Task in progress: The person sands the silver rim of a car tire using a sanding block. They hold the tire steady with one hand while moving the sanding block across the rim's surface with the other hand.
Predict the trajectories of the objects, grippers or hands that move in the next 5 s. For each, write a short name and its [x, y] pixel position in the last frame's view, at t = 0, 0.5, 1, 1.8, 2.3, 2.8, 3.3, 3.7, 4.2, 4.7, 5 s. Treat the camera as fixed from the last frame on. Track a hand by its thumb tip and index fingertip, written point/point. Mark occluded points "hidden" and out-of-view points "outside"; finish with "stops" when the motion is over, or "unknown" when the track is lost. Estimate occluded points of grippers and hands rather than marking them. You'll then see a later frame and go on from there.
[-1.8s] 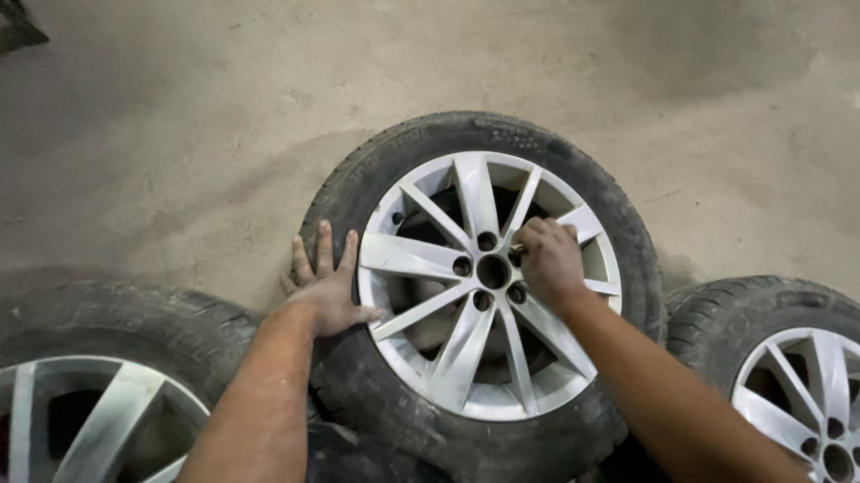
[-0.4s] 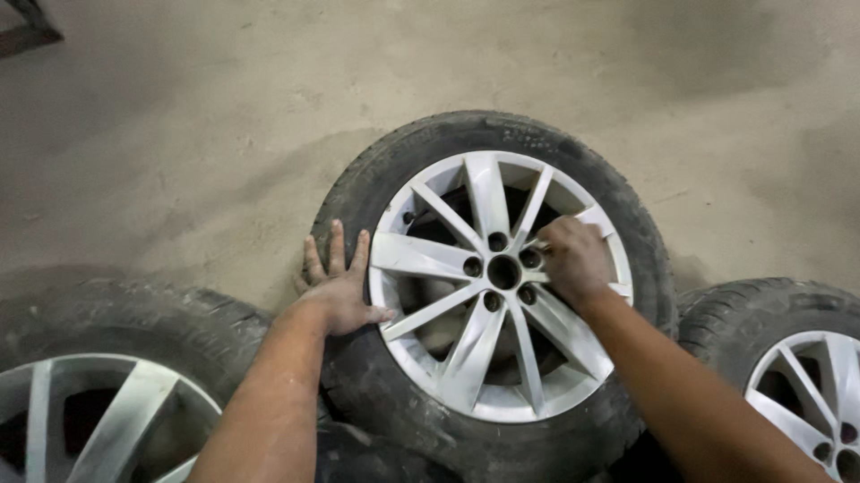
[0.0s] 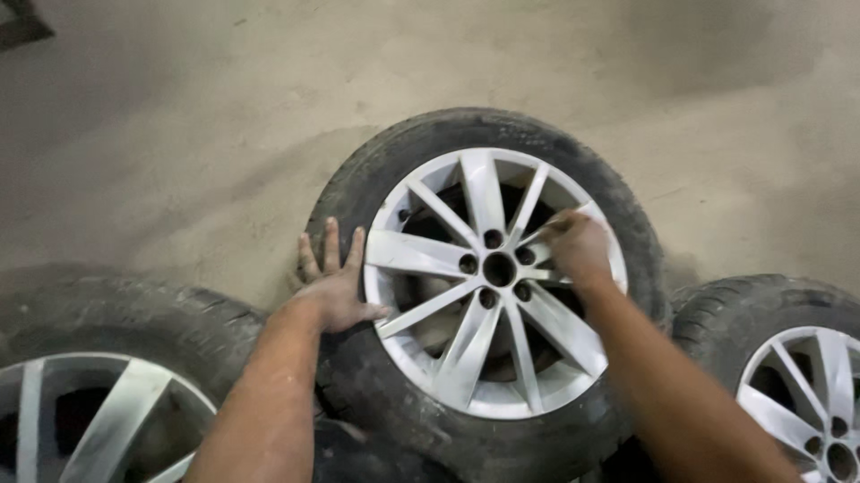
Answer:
small folded piece of sandpaper: [542, 235] hidden hidden hidden [548, 252] hidden hidden hidden [571, 220] [533, 243] [535, 236]
right hand: [543, 233]/[546, 232] [528, 239]/[531, 241] [527, 232]/[529, 229] [528, 287]/[537, 292] [535, 260]/[543, 255] [524, 245]/[522, 244] [528, 244]/[534, 240] [528, 244]/[532, 241] [560, 222]/[565, 220] [539, 248]/[529, 240] [536, 258]/[530, 241]

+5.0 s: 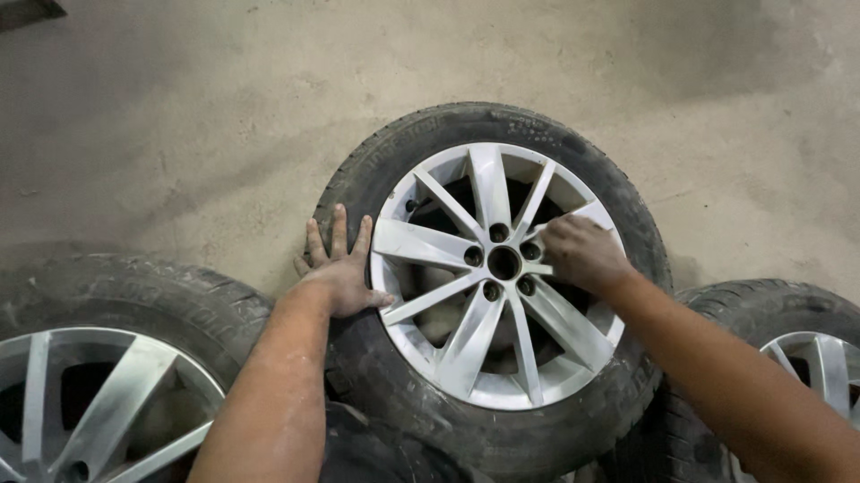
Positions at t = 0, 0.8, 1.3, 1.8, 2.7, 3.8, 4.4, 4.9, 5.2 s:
small folded piece of sandpaper: [540, 232] [556, 227] [555, 223] [554, 218] [529, 247] [519, 245] [536, 237] stops
right hand: [540, 254]/[535, 238] [556, 235]/[556, 227] [542, 279]/[534, 280] [556, 225]/[556, 216] [538, 245]/[534, 239] [543, 235]/[529, 235] [537, 239]/[532, 235] [527, 251]/[533, 242] [533, 234]/[542, 231]

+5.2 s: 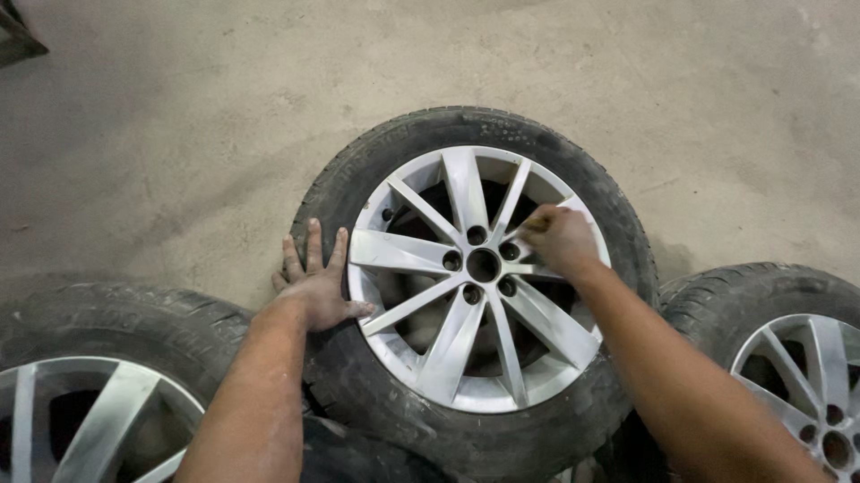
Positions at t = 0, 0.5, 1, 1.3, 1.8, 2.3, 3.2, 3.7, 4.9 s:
small folded piece of sandpaper: [519, 233] [511, 233] [571, 276] [550, 279] [542, 278] [537, 277] [547, 275] [547, 244] [516, 240]
left hand: [375, 312]/[342, 230] [373, 314]/[341, 229] [363, 270]/[342, 221] [475, 242]/[456, 207] [499, 242]/[469, 191] [501, 240]/[471, 185] [351, 236]/[302, 209] [404, 249]/[355, 214] [419, 242]/[370, 205]
right hand: [516, 233]/[525, 230] [509, 234]/[516, 226] [558, 269]/[569, 266] [544, 275]/[556, 266] [538, 276]/[550, 265] [534, 278]/[547, 266] [536, 272]/[552, 266] [545, 252]/[537, 237] [519, 245]/[518, 236]

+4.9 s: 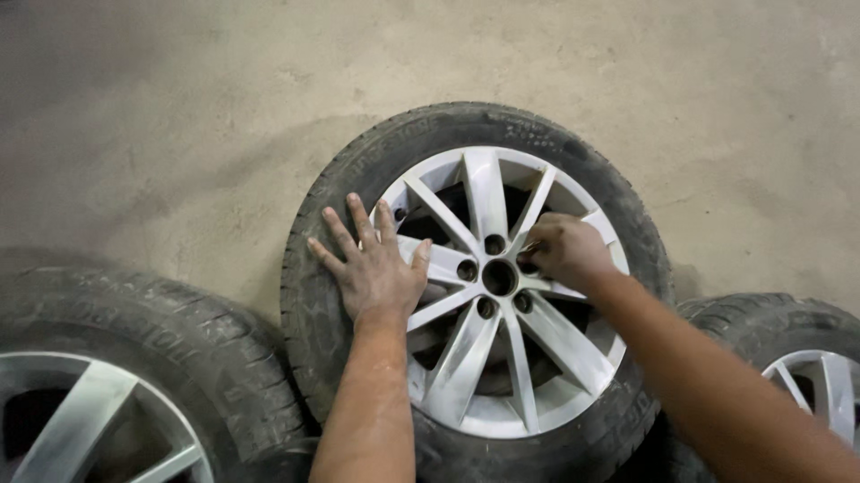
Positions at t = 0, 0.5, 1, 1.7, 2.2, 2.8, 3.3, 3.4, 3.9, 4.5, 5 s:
small folded piece of sandpaper: [529, 250] [526, 304] [522, 302] [532, 294] [510, 237] [484, 225] [440, 226] [439, 227] [433, 179] stops
left hand: [429, 245]/[378, 201] [432, 244]/[381, 201] [431, 242]/[382, 199] [432, 242]/[386, 199] [431, 241]/[385, 198] [433, 243]/[387, 199] [436, 240]/[391, 199] [437, 241]/[390, 199] [440, 243]/[399, 201] stops
right hand: [532, 255]/[532, 245] [529, 307]/[538, 304] [523, 314]/[527, 307] [538, 307]/[527, 295] [508, 255]/[501, 236] [485, 250]/[484, 237] [445, 237]/[441, 224] [443, 239]/[443, 225] [420, 188]/[433, 178] [415, 176]/[427, 175] [416, 182]/[433, 174]

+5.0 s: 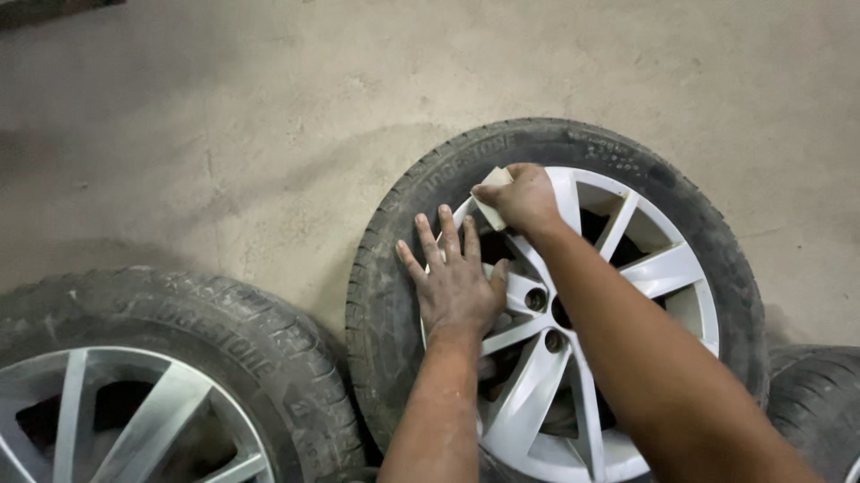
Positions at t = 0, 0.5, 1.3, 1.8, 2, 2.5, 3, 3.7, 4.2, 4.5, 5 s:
small folded piece of sandpaper: [493, 195] [499, 206] [494, 204] [491, 223] [489, 232] [535, 249] [559, 277] [465, 243] [407, 216] [415, 204] [419, 193]
left hand: [505, 263]/[465, 216] [505, 262]/[464, 215] [504, 261]/[464, 215] [503, 265]/[464, 213] [500, 263]/[462, 216] [494, 260]/[457, 215] [491, 260]/[460, 212] [493, 251]/[462, 220] [419, 221]/[406, 213] [430, 218]/[411, 204] [429, 219]/[406, 194]
right hand: [481, 197]/[497, 189] [475, 200]/[491, 198] [481, 196]/[502, 193] [483, 227]/[494, 188] [478, 237]/[483, 201] [545, 226]/[548, 220] [571, 275]/[575, 275] [558, 293]/[577, 286] [571, 304]/[609, 275] stops

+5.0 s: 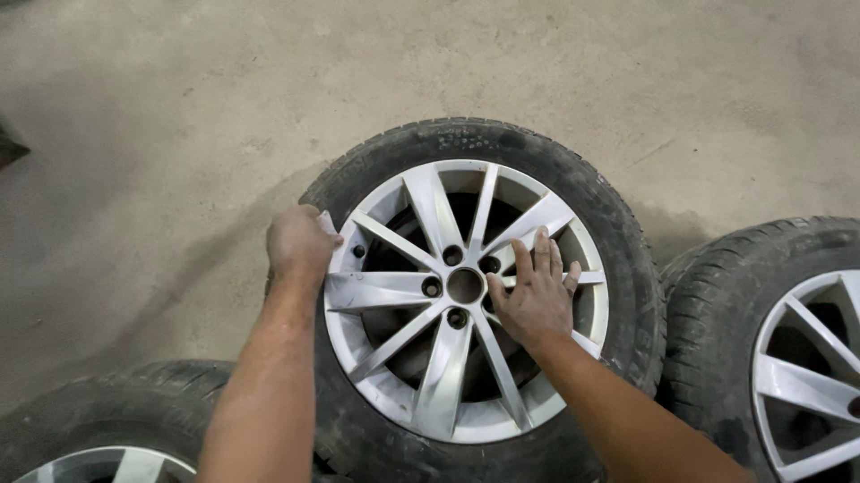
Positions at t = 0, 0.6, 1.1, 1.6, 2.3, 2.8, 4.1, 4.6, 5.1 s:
small folded piece of sandpaper: [327, 227] [329, 239] [331, 229] [328, 230] [332, 220] [328, 233] [310, 264] [321, 238] [328, 221]
right hand: [491, 279]/[518, 240] [437, 296]/[452, 233] [418, 286]/[441, 224] [416, 284]/[438, 223] [413, 275]/[438, 219] stops

